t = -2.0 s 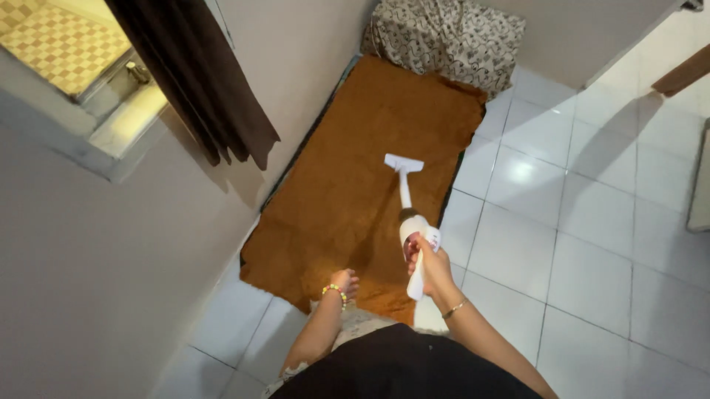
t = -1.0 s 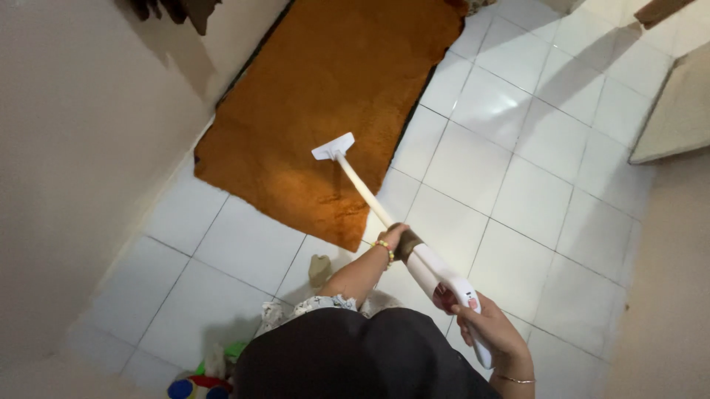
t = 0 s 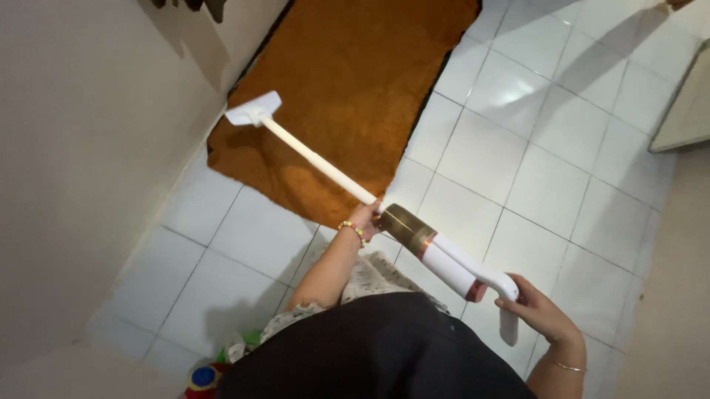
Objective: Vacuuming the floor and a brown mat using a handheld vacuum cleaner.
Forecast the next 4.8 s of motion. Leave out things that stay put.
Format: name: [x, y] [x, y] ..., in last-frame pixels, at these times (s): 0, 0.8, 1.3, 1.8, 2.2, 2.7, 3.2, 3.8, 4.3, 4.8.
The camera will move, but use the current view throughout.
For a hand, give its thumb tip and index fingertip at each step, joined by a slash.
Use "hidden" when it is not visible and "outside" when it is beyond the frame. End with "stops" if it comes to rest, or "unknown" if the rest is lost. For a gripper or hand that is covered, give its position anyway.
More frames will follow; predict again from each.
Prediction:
white stick vacuum cleaner: [404, 226] [434, 236] [432, 229] [422, 233] [433, 208] [423, 187] [444, 196] [478, 235] [458, 147] [459, 106]
left hand: [382, 193]/[387, 196] [424, 209]/[413, 193] [428, 207]/[422, 199] [414, 207]/[417, 211] [423, 185]/[432, 189] [364, 208]/[366, 213] [365, 209]/[371, 212] [415, 227]/[418, 230] [426, 166]/[427, 171] [445, 144]/[440, 153]
right hand: [491, 294]/[498, 278] [429, 258]/[452, 232] [424, 247]/[446, 230] [485, 283]/[486, 276] [489, 287]/[490, 282] [458, 243]/[450, 244] [485, 249]/[476, 249] [515, 287]/[512, 288] [489, 189]/[489, 196] [495, 139]/[490, 146]

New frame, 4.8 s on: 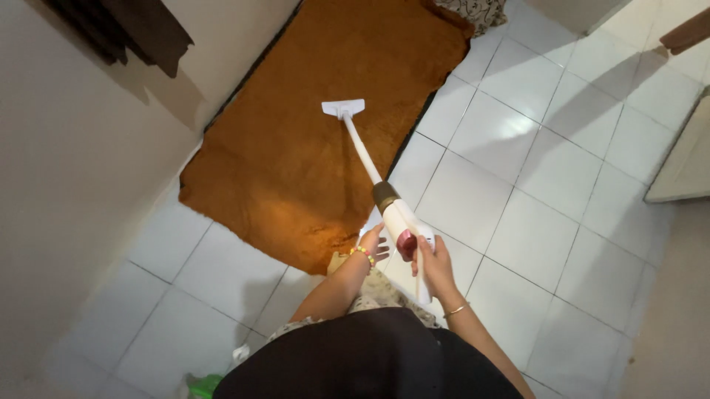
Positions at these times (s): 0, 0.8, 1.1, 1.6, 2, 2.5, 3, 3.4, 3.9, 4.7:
white stick vacuum cleaner: [385, 196] [448, 315] [411, 333] [316, 374] outside outside [230, 392] outside outside outside
left hand: [385, 222]/[384, 226] [431, 285]/[438, 283] [394, 303]/[402, 298] [301, 341]/[319, 333] [272, 359]/[288, 349] outside outside outside outside outside
right hand: [420, 237]/[418, 240] [546, 397]/[537, 390] outside/[505, 397] outside outside outside outside/[288, 392] outside outside outside

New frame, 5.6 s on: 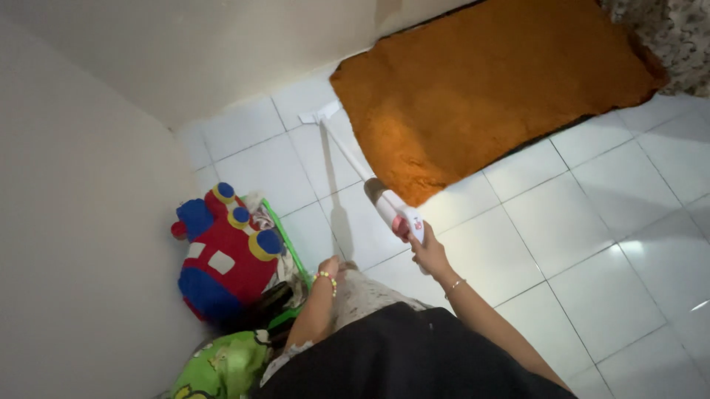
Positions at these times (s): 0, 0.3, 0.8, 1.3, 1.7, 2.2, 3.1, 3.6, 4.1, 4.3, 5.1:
white stick vacuum cleaner: [376, 190] [410, 239] [474, 328] [483, 371] outside outside [694, 355] outside [667, 365] [657, 383] outside
left hand: [341, 248]/[350, 256] [378, 266]/[383, 273] [407, 329]/[406, 324] [411, 367]/[414, 371] [454, 372]/[453, 380] [550, 392]/[531, 383] [586, 319]/[559, 318] [615, 350]/[597, 351] outside outside outside
right hand: [407, 234]/[418, 219] [443, 288]/[450, 269] [527, 389]/[528, 356] outside outside outside outside outside outside/[692, 338] [707, 373]/[675, 355] outside

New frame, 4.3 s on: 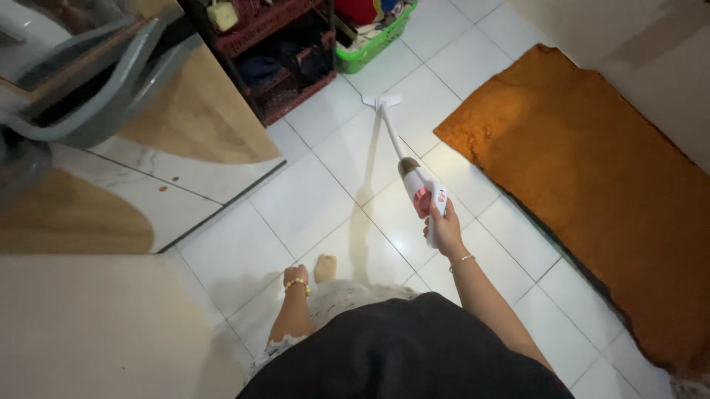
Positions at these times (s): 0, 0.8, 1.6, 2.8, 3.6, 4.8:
white stick vacuum cleaner: [409, 168] [361, 180] [396, 327] [290, 311] outside [277, 389]
left hand: [302, 261]/[304, 270] [291, 235]/[293, 241] [326, 315]/[320, 311] [241, 373]/[247, 372] outside/[289, 396] outside
right hand: [431, 203]/[434, 194] [371, 229]/[383, 220] [426, 397]/[437, 372] [309, 365]/[321, 347] outside outside

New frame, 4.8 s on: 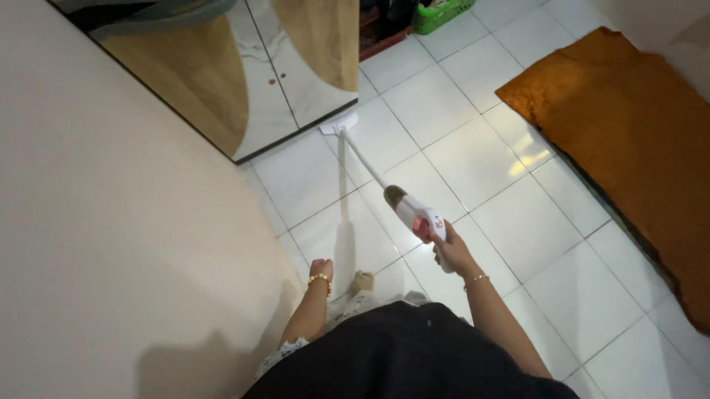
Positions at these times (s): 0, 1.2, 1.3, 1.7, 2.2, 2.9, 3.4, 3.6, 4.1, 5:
white stick vacuum cleaner: [395, 196] [463, 240] [462, 232] [452, 189] [420, 172] [444, 258] [439, 279] [419, 268] [365, 230] [400, 244]
left hand: [331, 257]/[333, 266] [396, 275]/[385, 274] [393, 274]/[378, 274] [369, 282]/[370, 290] [351, 255]/[352, 263] [390, 295]/[386, 299] [373, 323]/[351, 319] [370, 317]/[348, 310] [352, 311]/[332, 306] [378, 326]/[361, 325]
right hand: [430, 230]/[436, 219] [507, 275]/[514, 262] [503, 264]/[511, 252] [493, 205]/[502, 193] [456, 191]/[465, 184] [489, 290]/[493, 282] [488, 308]/[489, 299] [465, 295]/[467, 285] [397, 251]/[404, 243] [446, 270]/[453, 255]

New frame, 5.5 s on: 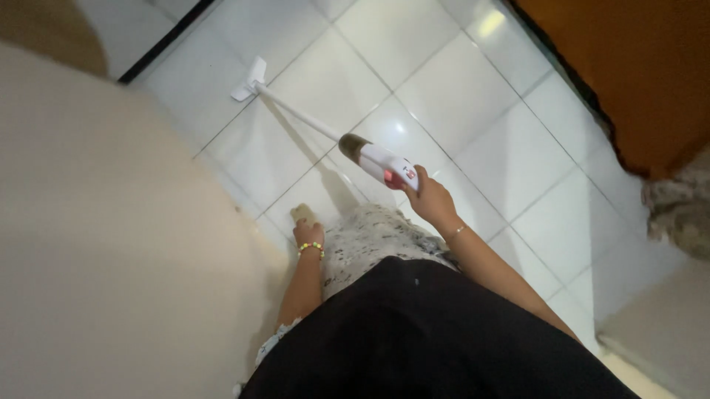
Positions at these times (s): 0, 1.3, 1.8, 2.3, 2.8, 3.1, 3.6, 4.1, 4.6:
white stick vacuum cleaner: [354, 147] [339, 109] [379, 181] [404, 217] [393, 102] [395, 32] [409, 47] [409, 93] [399, 29]
left hand: [315, 216]/[302, 209] [274, 154]/[267, 142] [318, 182]/[313, 165] [351, 188]/[345, 174] [317, 114]/[312, 101] [298, 85]/[290, 73] [304, 86]/[299, 75] [350, 118]/[351, 105] [314, 85]/[311, 74]
right hand: [402, 187]/[414, 167] [352, 168]/[373, 157] [392, 247]/[413, 229] [417, 282]/[442, 270] [402, 164]/[426, 157] [406, 87]/[429, 87] [411, 101]/[434, 105] [400, 149]/[423, 148] [402, 86]/[418, 83]

